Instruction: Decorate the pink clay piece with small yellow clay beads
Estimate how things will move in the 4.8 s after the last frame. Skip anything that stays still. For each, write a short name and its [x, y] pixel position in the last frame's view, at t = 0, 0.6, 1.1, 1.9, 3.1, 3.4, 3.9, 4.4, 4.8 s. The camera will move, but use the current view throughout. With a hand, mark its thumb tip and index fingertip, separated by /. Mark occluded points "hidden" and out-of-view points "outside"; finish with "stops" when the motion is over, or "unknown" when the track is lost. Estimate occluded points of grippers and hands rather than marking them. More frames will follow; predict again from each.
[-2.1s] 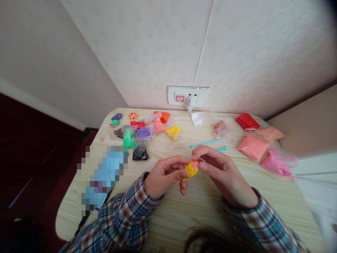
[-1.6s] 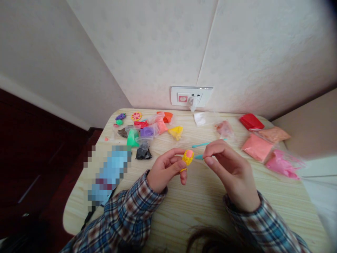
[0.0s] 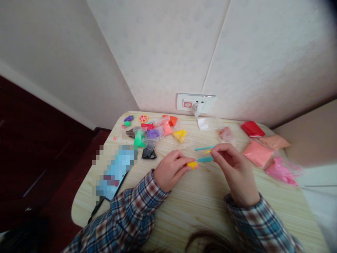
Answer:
thin yellow clay strip: [207, 152] [196, 159] [192, 163] [194, 165] [180, 154] [180, 154] [179, 154] [177, 153] [170, 151]
left hand: [192, 167]/[197, 163] [194, 170]/[193, 158] [193, 165]/[193, 168] [194, 167]/[193, 172] [184, 156]/[184, 157] [185, 156]/[182, 160] [183, 156]/[181, 154] [179, 153]/[179, 153] [169, 153]/[174, 152]
right hand: [211, 151]/[212, 154] [199, 156]/[200, 160] [196, 161]/[196, 165] [195, 164]/[193, 165] [211, 152]/[208, 155] [211, 154]/[209, 154] [216, 153]/[212, 157] [216, 154]/[211, 155] [217, 156]/[214, 159]

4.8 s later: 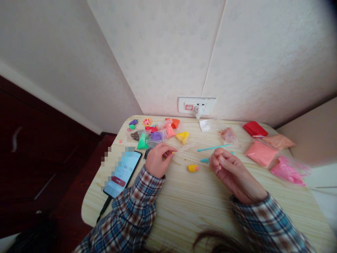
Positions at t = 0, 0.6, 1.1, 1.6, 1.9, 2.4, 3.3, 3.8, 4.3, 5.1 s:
thin yellow clay strip: [173, 153] [176, 161] [177, 163] [177, 165] hidden hidden hidden hidden hidden hidden
left hand: [172, 154]/[176, 152] [174, 161]/[177, 160] [188, 160]/[186, 161] [185, 155]/[181, 156] [189, 159]/[181, 163] [195, 163]/[191, 162] [198, 167]/[200, 166] [197, 165]/[200, 165] [202, 169]/[199, 168] [188, 158]/[186, 162]
right hand: [217, 154]/[215, 158] [219, 156]/[214, 152] [223, 157]/[219, 150] [223, 145]/[216, 145] [209, 162]/[203, 156] [199, 168]/[199, 163] [198, 169]/[203, 164] [200, 163]/[201, 161] [196, 164]/[201, 160] [206, 160]/[205, 158]

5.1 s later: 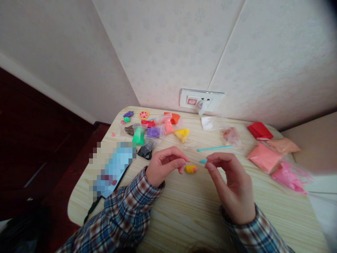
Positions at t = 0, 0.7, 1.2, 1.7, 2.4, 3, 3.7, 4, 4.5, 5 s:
pink clay piece covered in yellow beads: [191, 169] [191, 169] [191, 169] [191, 169] [194, 169] [195, 172] [195, 172] [190, 166] [170, 145] [186, 172]
left hand: [189, 162]/[185, 165] [199, 173]/[192, 176] [199, 172]/[196, 170] [190, 172]/[191, 166] [195, 174]/[198, 167] [198, 175]/[205, 165] [197, 174]/[196, 165] [189, 165]/[189, 158] [168, 146]/[168, 137] [182, 174]/[188, 167]
right hand: [208, 164]/[207, 162] [198, 172]/[194, 171] [202, 166]/[201, 168] [205, 166]/[204, 167] [207, 171]/[207, 173] [204, 175]/[203, 176] [211, 179]/[202, 173] [210, 176]/[201, 165] [176, 163]/[174, 164] [198, 164]/[197, 167]

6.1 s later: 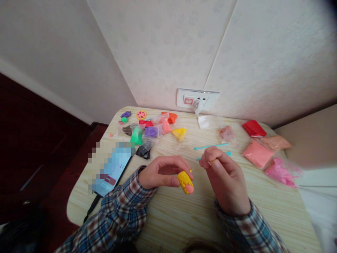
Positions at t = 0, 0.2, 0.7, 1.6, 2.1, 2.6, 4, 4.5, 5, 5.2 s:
pink clay piece covered in yellow beads: [186, 183] [184, 179] [184, 174] [186, 165] [189, 164] [189, 166] [185, 163] [189, 174] [192, 182] [192, 181]
thin yellow clay strip: [191, 171] [190, 168] [189, 164] hidden hidden hidden hidden hidden hidden hidden
left hand: [183, 186]/[191, 183] [181, 182]/[188, 177] [180, 177]/[187, 173] [186, 176]/[185, 160] [188, 171]/[186, 158] [187, 171]/[187, 160] [182, 162]/[183, 157] [183, 173]/[185, 167] [186, 182]/[188, 175] [187, 182]/[189, 175]
right hand: [210, 159]/[206, 164] [226, 149]/[218, 158] [220, 154]/[214, 159] [198, 161]/[196, 162] [200, 162]/[198, 161] [197, 165]/[190, 163] [203, 169]/[190, 155] [200, 165]/[191, 160] [192, 168]/[191, 172] [192, 167]/[191, 171]

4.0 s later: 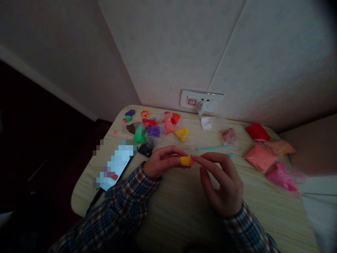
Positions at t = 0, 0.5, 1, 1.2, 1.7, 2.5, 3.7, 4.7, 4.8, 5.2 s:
pink clay piece covered in yellow beads: [186, 161] [190, 172] [193, 180] [193, 179] [192, 181] [190, 171] [190, 171] [190, 170] [191, 177] [193, 184]
left hand: [183, 160]/[185, 156] [184, 171]/[186, 165] [186, 179]/[189, 173] [187, 179]/[190, 174] [185, 181]/[188, 175] [184, 172]/[188, 166] [187, 178]/[191, 164] [185, 177]/[191, 166] [185, 183]/[192, 171] [184, 191]/[192, 178]
right hand: [204, 168]/[191, 153] [201, 164]/[192, 159] [193, 166]/[192, 170] [193, 165]/[192, 170] [209, 156]/[203, 160] [201, 165]/[199, 167] [195, 168]/[191, 168] [205, 171]/[194, 159] [204, 168]/[195, 160] [196, 171]/[192, 171]

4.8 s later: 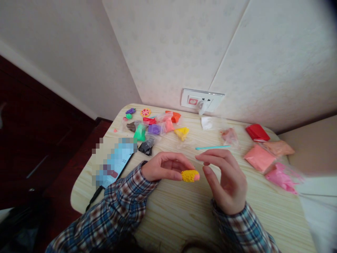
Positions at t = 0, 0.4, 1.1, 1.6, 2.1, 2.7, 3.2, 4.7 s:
pink clay piece covered in yellow beads: [191, 176] [192, 182] [191, 180] [193, 180] [191, 176] [190, 176] [188, 171] [188, 164]
left hand: [185, 181]/[192, 170] [184, 190]/[192, 176] [183, 187]/[192, 174] [184, 186]/[193, 173] [184, 182]/[192, 171] [183, 181]/[190, 170] [181, 176]/[188, 164] [183, 166]/[189, 158]
right hand: [204, 167]/[195, 159] [196, 170]/[192, 170] [202, 160]/[198, 161] [195, 168]/[193, 170] [194, 165]/[194, 170] [196, 163]/[193, 168] [210, 155]/[206, 158] [204, 162]/[204, 166]

